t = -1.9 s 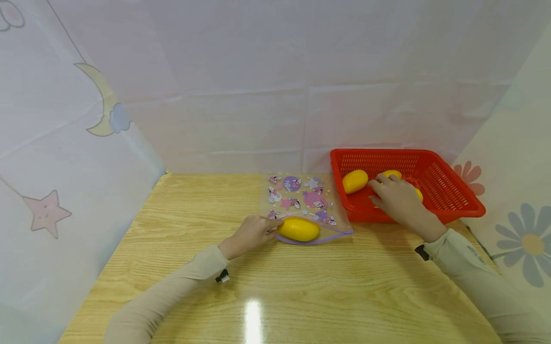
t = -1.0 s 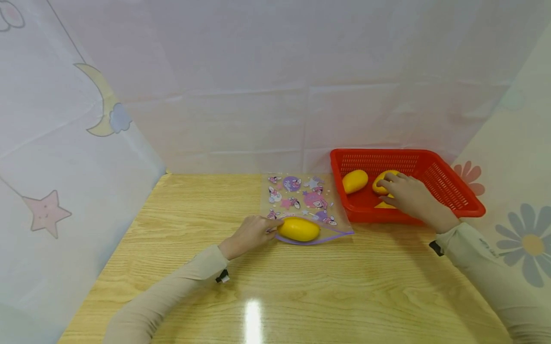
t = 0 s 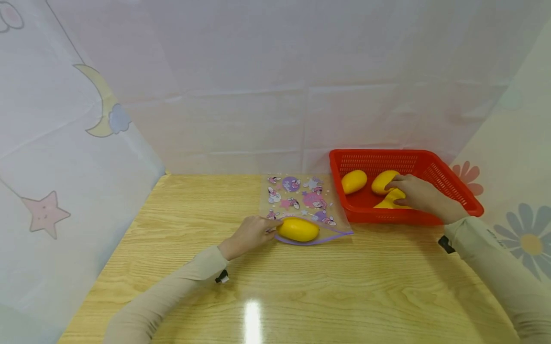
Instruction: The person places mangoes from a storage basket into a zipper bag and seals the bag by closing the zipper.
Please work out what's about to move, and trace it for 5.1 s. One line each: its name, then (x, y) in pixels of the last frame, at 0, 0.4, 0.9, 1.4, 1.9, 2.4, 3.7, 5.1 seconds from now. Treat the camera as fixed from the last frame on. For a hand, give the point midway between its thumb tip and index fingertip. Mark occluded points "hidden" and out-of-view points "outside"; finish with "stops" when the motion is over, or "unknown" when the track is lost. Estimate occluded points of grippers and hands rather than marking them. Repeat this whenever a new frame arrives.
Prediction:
right hand: (397, 199) (400, 199) (402, 200) (407, 199) stops

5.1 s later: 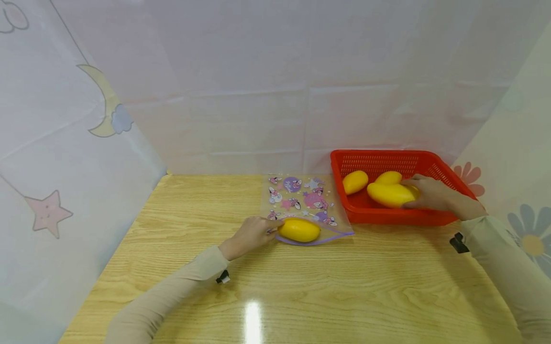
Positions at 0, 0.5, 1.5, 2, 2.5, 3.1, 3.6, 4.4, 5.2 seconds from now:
large yellow mango: (393, 195) (394, 193) (396, 189) (396, 187) (396, 185) (394, 184) (392, 183) (385, 183) (375, 187)
right hand: (407, 196) (407, 195) (409, 192) (409, 189) (409, 188) (408, 187) (406, 187) (400, 188) (390, 191)

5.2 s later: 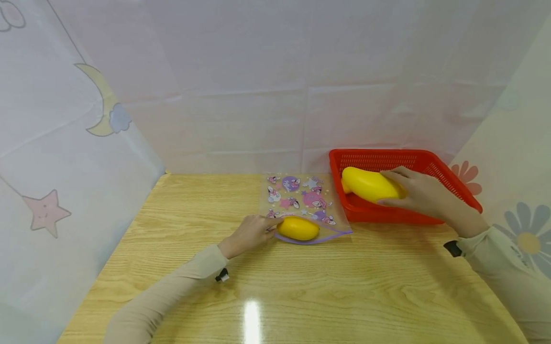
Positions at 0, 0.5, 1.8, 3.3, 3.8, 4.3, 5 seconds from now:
large yellow mango: (373, 186) (366, 189) (347, 199) (323, 223) (312, 231) (309, 235) (304, 235)
right hand: (388, 190) (381, 194) (364, 205) (338, 226) (329, 235) (324, 240) (316, 239)

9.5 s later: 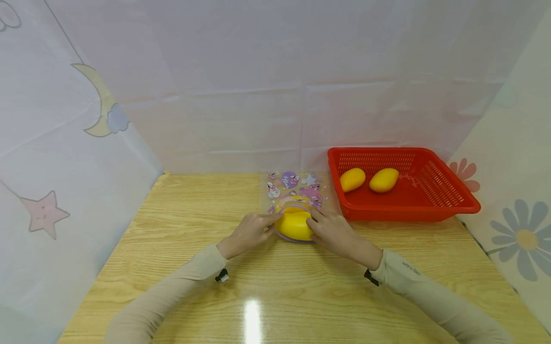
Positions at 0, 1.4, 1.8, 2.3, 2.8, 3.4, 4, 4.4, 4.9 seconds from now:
right hand: (317, 233) (325, 227) (332, 222) (340, 216) (346, 203) (351, 196) (358, 188) stops

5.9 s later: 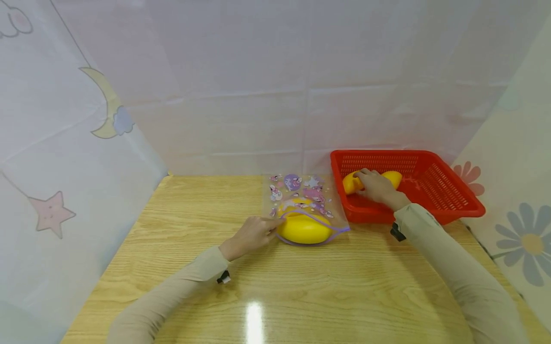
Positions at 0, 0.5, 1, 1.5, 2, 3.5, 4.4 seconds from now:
right hand: (362, 185) (364, 184) (364, 183) (365, 184) (365, 184) (370, 190) (373, 188)

